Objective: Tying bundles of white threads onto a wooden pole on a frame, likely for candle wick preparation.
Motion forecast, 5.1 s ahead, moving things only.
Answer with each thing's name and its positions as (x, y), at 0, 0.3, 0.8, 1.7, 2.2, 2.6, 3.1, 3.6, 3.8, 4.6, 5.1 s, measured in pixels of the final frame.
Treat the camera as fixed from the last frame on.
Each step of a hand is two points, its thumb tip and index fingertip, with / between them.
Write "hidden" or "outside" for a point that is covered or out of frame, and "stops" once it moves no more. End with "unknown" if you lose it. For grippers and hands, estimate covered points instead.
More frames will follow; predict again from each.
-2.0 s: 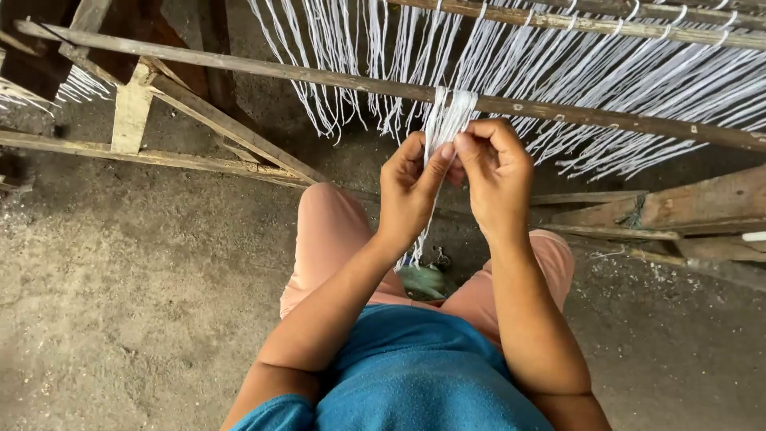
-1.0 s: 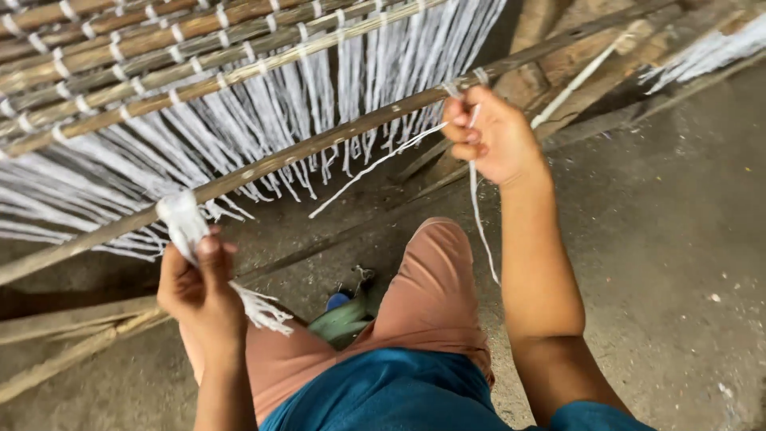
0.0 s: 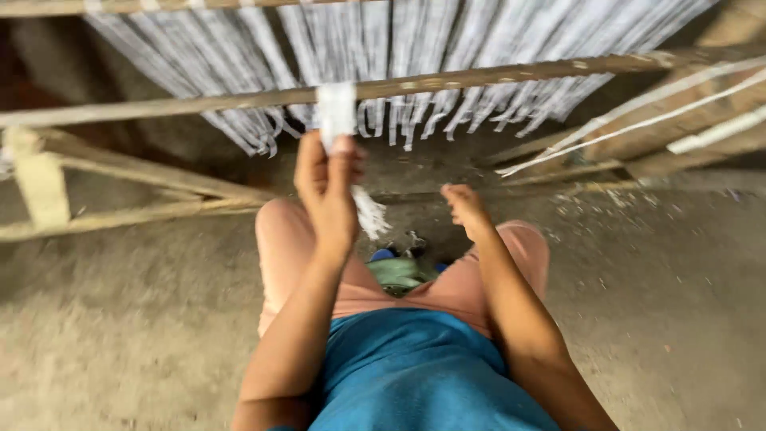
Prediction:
bundle of white threads: (337, 123) (336, 124) (330, 124) (305, 137) (288, 143) (313, 135) (314, 125) (311, 124) (311, 125) (285, 137) (295, 134)
left hand: (343, 141)/(347, 141) (335, 145)/(346, 140) (320, 142)/(331, 138) (317, 148)/(321, 155) (296, 151)/(295, 162) (315, 145)/(314, 142) (310, 144)/(323, 152) (306, 142)/(315, 141) (308, 143)/(316, 146) (290, 146)/(297, 149) (302, 147)/(309, 148)
right hand: (445, 186)/(447, 192) (366, 125)/(358, 115) (404, 114)/(404, 114) (444, 115)/(423, 88) (677, 92)/(662, 112) (481, 169)/(479, 183) (347, 121)/(341, 112) (335, 120)/(335, 114) (327, 118)/(328, 113) (608, 92)/(554, 115) (457, 168)/(449, 180)

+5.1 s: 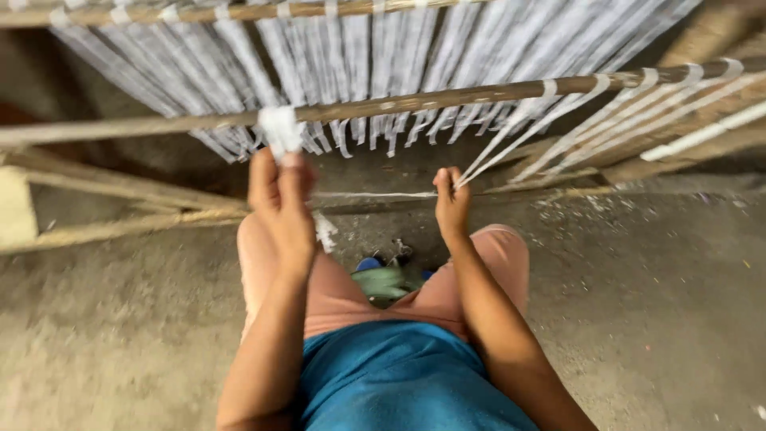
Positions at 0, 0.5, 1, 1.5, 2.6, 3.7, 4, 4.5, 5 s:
left hand: (291, 152)/(298, 153) (274, 154)/(294, 149) (271, 154)/(277, 152) (270, 161)/(280, 158) (289, 158)/(297, 155) (282, 168)/(290, 158) (284, 160)/(296, 158) (288, 167)/(297, 166) (283, 162)/(287, 157)
right hand: (444, 171)/(437, 183) (413, 228)/(420, 226) (293, 140)/(293, 135) (317, 134)/(317, 128) (354, 155)/(338, 133) (353, 120)/(323, 131) (458, 112)/(422, 132) (450, 137)/(410, 168) (355, 242)/(366, 255)

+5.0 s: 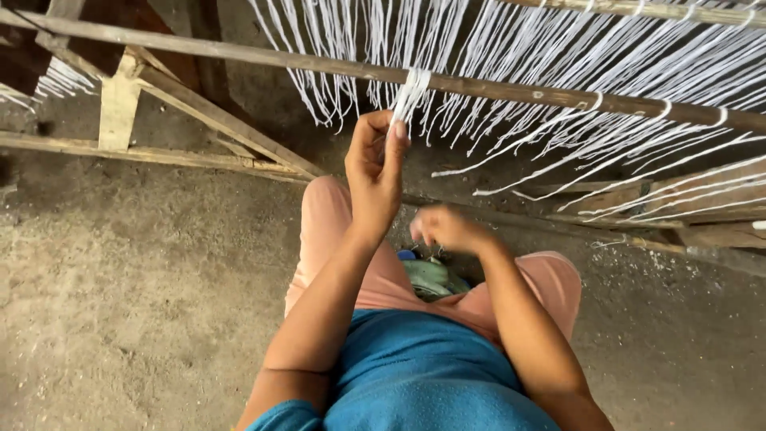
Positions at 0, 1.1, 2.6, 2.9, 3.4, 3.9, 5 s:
bundle of white threads: (408, 101) (383, 89) (378, 92) (379, 92) (375, 89) (328, 74) (284, 78)
left hand: (398, 125)/(402, 121) (375, 113)/(384, 115) (386, 106)/(391, 110) (383, 106)/(389, 112) (363, 111)/(376, 114) (304, 83)/(317, 92) (283, 94)/(297, 103)
right hand: (418, 225)/(425, 241) (418, 94)/(425, 87) (525, 94)/(471, 114) (482, 120)/(433, 138) (408, 243)/(416, 250) (398, 105)/(399, 94) (412, 85)/(367, 95)

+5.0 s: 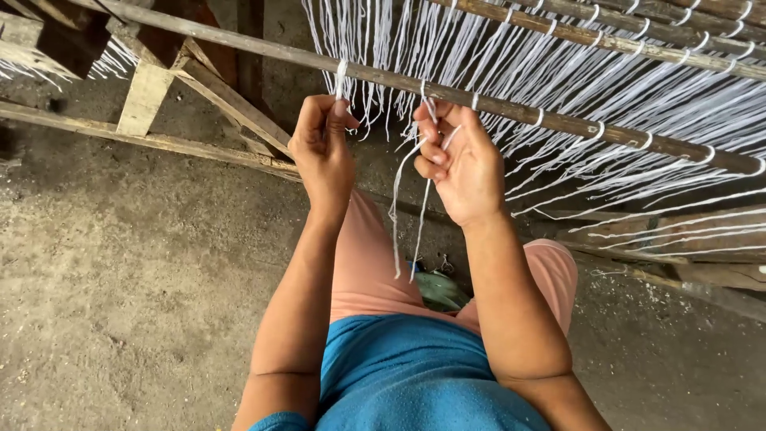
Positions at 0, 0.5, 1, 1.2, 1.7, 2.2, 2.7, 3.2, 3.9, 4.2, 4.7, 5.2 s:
bundle of white threads: (340, 86) (343, 88) (342, 88) (343, 89) (347, 87) (345, 89) (344, 93) (325, 82) (320, 77) (318, 84) (319, 76) (306, 80)
left hand: (337, 102)/(349, 112) (338, 104)/(349, 112) (322, 114)/(333, 113) (320, 115)/(331, 110) (330, 112)/(339, 113) (331, 115)/(338, 124) (333, 125)/(340, 124) (301, 102)/(311, 102) (315, 94)/(322, 101) (307, 108)/(316, 113) (290, 109)/(301, 116) (297, 111)/(296, 107)
right hand: (465, 106)/(417, 111) (425, 138)/(395, 153) (381, 212)/(385, 227) (354, 98)/(343, 92) (361, 85)/(359, 95) (352, 101)/(347, 94) (350, 105)/(351, 111) (354, 103)/(354, 106) (391, 138)/(382, 148) (363, 187)/(362, 202) (412, 152)/(402, 143) (386, 237)/(399, 234)

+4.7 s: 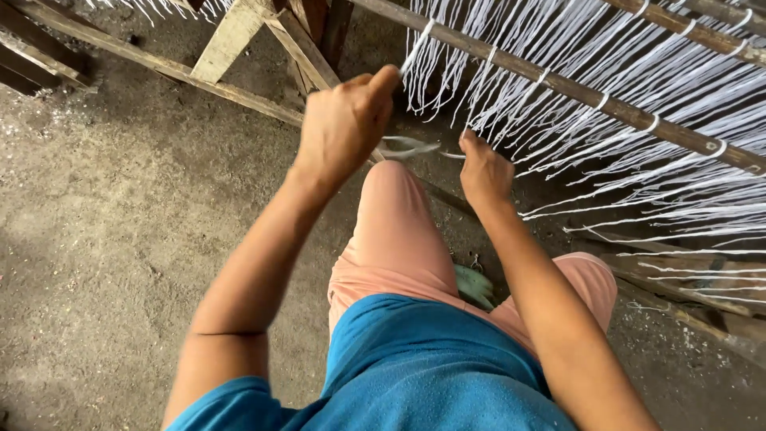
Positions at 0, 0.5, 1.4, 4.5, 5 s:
bundle of white threads: (414, 53) (403, 55) (382, 30) (738, 49) hidden
bundle of white threads: hidden hidden hidden outside (691, 168)
left hand: (378, 82)/(386, 91) (386, 85)/(385, 81) (365, 45)/(369, 54) outside outside
right hand: (475, 149)/(467, 137) (430, 229)/(442, 228) (437, 95)/(416, 105) unknown

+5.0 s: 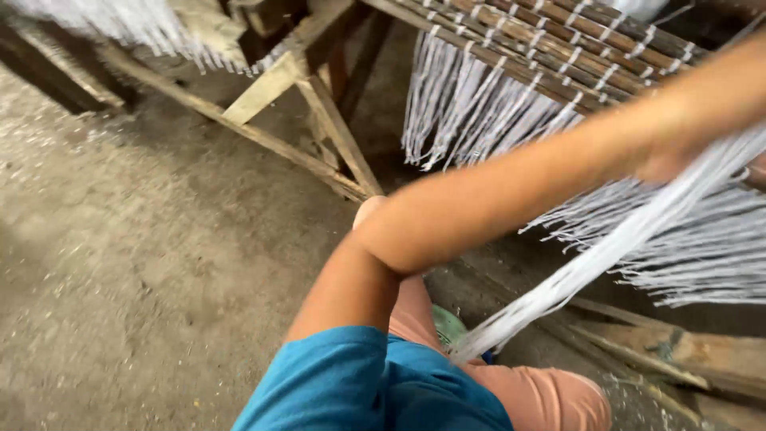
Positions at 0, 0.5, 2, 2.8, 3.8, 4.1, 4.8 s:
reddish-brown wooden pole: hidden (549, 149) (541, 185) stops
bundle of white threads: (634, 230) (563, 180) (533, 193) (516, 188) (524, 189) stops
left hand: outside (587, 178)/(576, 194) (531, 204)/(537, 207) (501, 199)/(493, 207) (520, 201)/(522, 205) (525, 205)/(530, 206) (526, 200)/(526, 201)

